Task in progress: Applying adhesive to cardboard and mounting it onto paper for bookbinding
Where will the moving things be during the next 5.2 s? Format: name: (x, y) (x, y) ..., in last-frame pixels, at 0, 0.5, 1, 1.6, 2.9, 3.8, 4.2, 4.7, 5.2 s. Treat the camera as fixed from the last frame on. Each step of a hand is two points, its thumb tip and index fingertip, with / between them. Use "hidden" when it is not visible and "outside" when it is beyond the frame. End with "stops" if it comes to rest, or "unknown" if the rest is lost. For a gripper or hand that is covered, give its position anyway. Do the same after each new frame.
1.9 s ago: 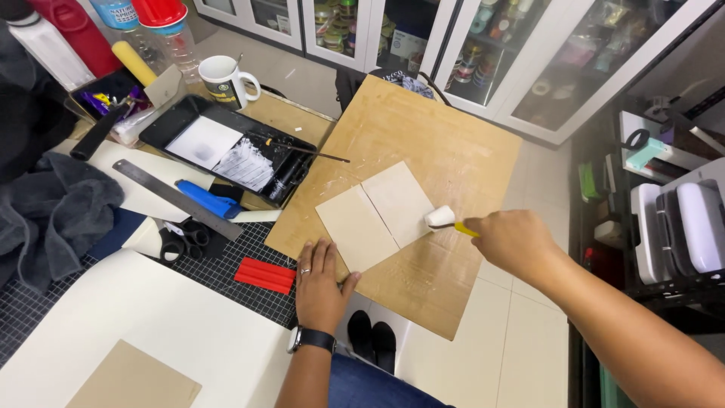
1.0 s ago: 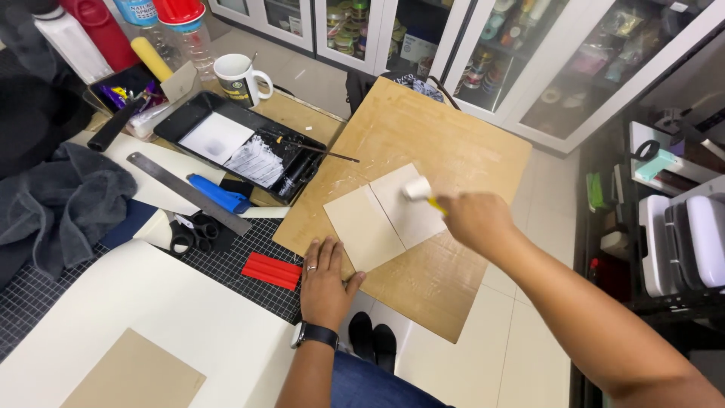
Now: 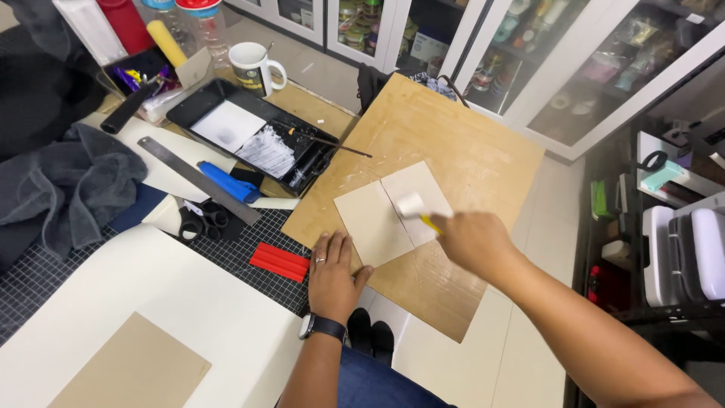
small glue roller with yellow handle: (423, 216) (418, 236) (409, 252) (388, 234) (380, 270) (384, 228) (415, 270) (397, 195) (413, 197)
left hand: (371, 268)/(349, 237) (371, 267)/(348, 237) (369, 270)/(348, 239) (361, 280)/(339, 249) (358, 279)/(336, 256) (335, 272)/(335, 257) stops
right hand: (443, 239)/(437, 226) (438, 259)/(435, 249) (426, 267)/(425, 258) (403, 249)/(405, 239) (396, 281)/(396, 271) (400, 245)/(399, 235) (435, 283)/(436, 271) (415, 218)/(418, 213) (436, 216)/(432, 210)

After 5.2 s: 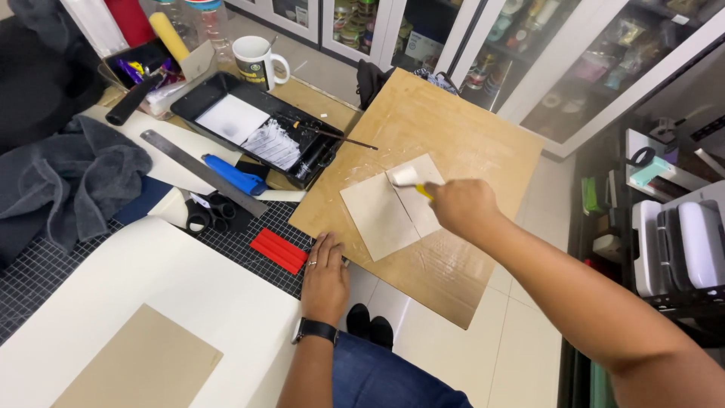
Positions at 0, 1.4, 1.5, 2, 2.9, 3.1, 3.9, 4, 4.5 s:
small glue roller with yellow handle: (418, 187) (448, 172) (463, 194) (467, 204) (475, 209) (453, 223) (430, 208) (388, 224) (447, 186)
right hand: (441, 205)/(437, 199) (467, 187)/(463, 178) (482, 206)/(478, 197) (491, 219)/(484, 208) (508, 204)/(487, 202) (486, 218)/(465, 215) (465, 205)/(446, 200) (425, 218)/(406, 215) (480, 181)/(461, 175)

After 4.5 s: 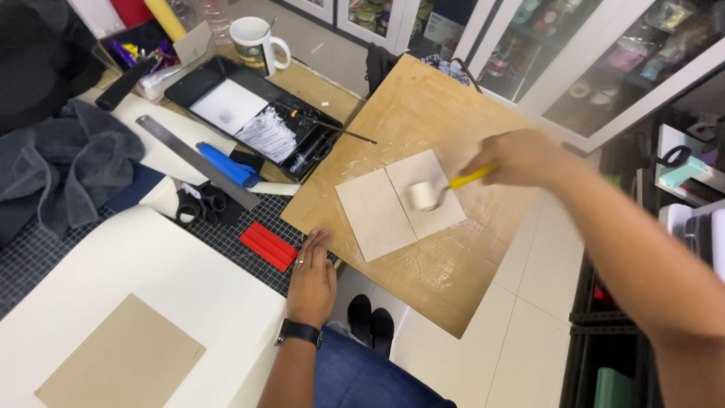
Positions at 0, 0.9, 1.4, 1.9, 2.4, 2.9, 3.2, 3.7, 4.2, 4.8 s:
small glue roller with yellow handle: (447, 187) (368, 194) (463, 145) (396, 161) (443, 146) (441, 143) (453, 141) (459, 190) (453, 205) (415, 190)
right hand: (484, 183)/(463, 175) (407, 186)/(385, 179) (498, 138)/(478, 129) (422, 155)/(403, 146) (477, 136)/(456, 128) (478, 136)/(456, 128) (472, 154)/(470, 137) (481, 211)/(476, 194) (473, 228)/(468, 211) (430, 211)/(427, 195)

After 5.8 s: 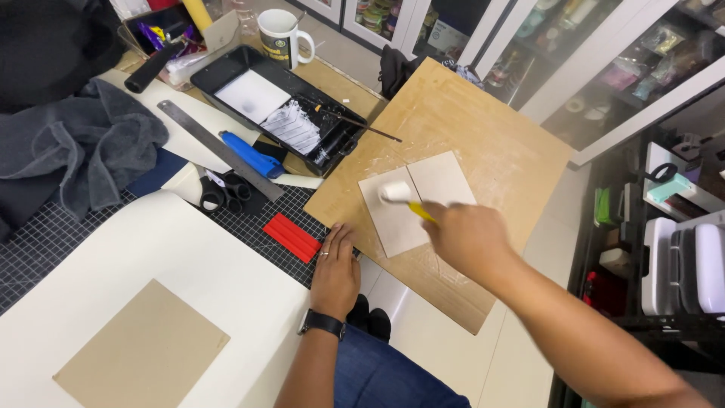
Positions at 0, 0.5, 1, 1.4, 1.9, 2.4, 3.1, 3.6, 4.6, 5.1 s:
small glue roller with yellow handle: (411, 205) (398, 195) (408, 213) (315, 142) (315, 154) stops
small rectangular cardboard piece: (393, 215) (393, 215) (393, 215) (393, 215) (393, 215) (398, 212) (399, 210) (385, 221) (336, 316) (256, 297)
left hand: (350, 257)/(356, 236) (350, 256)/(355, 235) (350, 260)/(353, 235) (364, 268)/(369, 238) (403, 271)/(377, 236) (390, 244)/(361, 236) (386, 231)/(379, 229) (369, 247)/(358, 239) (302, 376)/(299, 352) (207, 387)/(210, 370)
right hand: (430, 228)/(425, 213) (415, 222)/(412, 208) (432, 235)/(427, 214) (332, 155)/(330, 143) (494, 211)/(492, 199) (514, 224)/(544, 222) (515, 230)/(540, 227) (479, 258)/(474, 245) (354, 314)/(315, 306) (252, 320)/(235, 282)

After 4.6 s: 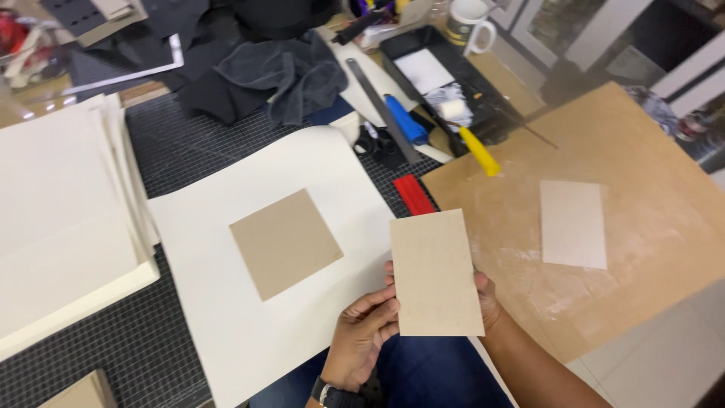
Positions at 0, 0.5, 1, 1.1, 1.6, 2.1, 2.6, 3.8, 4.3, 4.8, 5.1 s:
small rectangular cardboard piece: (436, 274) (381, 224) (336, 200) (336, 197) (337, 198) (337, 198) (335, 199) (338, 202) stops
left hand: (394, 305)/(395, 287) (324, 275)/(330, 264) (302, 213)/(304, 199) (302, 214)/(304, 196) (304, 214)/(311, 197) (304, 214)/(311, 198) (306, 214)/(311, 198) (312, 210)/(306, 192) (317, 213)/(303, 191) (329, 235)/(305, 194) (327, 232)/(309, 191)
right hand: (457, 276)/(420, 259) (380, 236)/(373, 205) (319, 225)/(340, 185) (319, 224)/(340, 185) (317, 222)/(340, 186) (316, 222)/(339, 186) (316, 223)/(336, 187) (327, 218)/(335, 192) (359, 195)/(358, 173) (349, 205)/(350, 181) (351, 213)/(347, 187)

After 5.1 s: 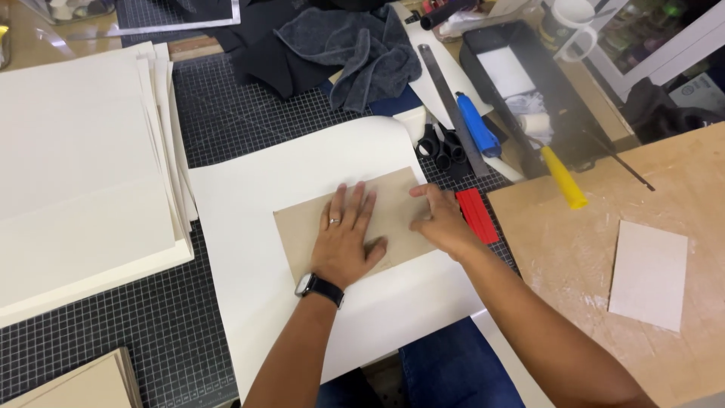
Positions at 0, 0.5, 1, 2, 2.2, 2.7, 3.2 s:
small rectangular cardboard piece: (404, 216) (411, 219) (407, 220) (401, 220) (399, 219) (403, 239) (406, 376)
larger square brown cardboard piece: (318, 241) (318, 241) (318, 241) (318, 241) (318, 241) (329, 256) (326, 327)
large white paper sheet: (306, 265) (306, 265) (306, 265) (306, 265) (306, 265) (340, 281) (326, 355)
left hand: (385, 244)/(372, 196) (393, 261)/(375, 199) (397, 267)/(370, 196) (405, 278)/(394, 253) (404, 275)/(394, 253) (370, 398)/(357, 391) outside/(251, 404)
right hand: (415, 227)/(412, 197) (443, 253)/(416, 185) (442, 256)/(404, 178) (389, 203)/(366, 196) (382, 199)/(365, 195) (381, 209)/(374, 190) (413, 321)/(424, 314)

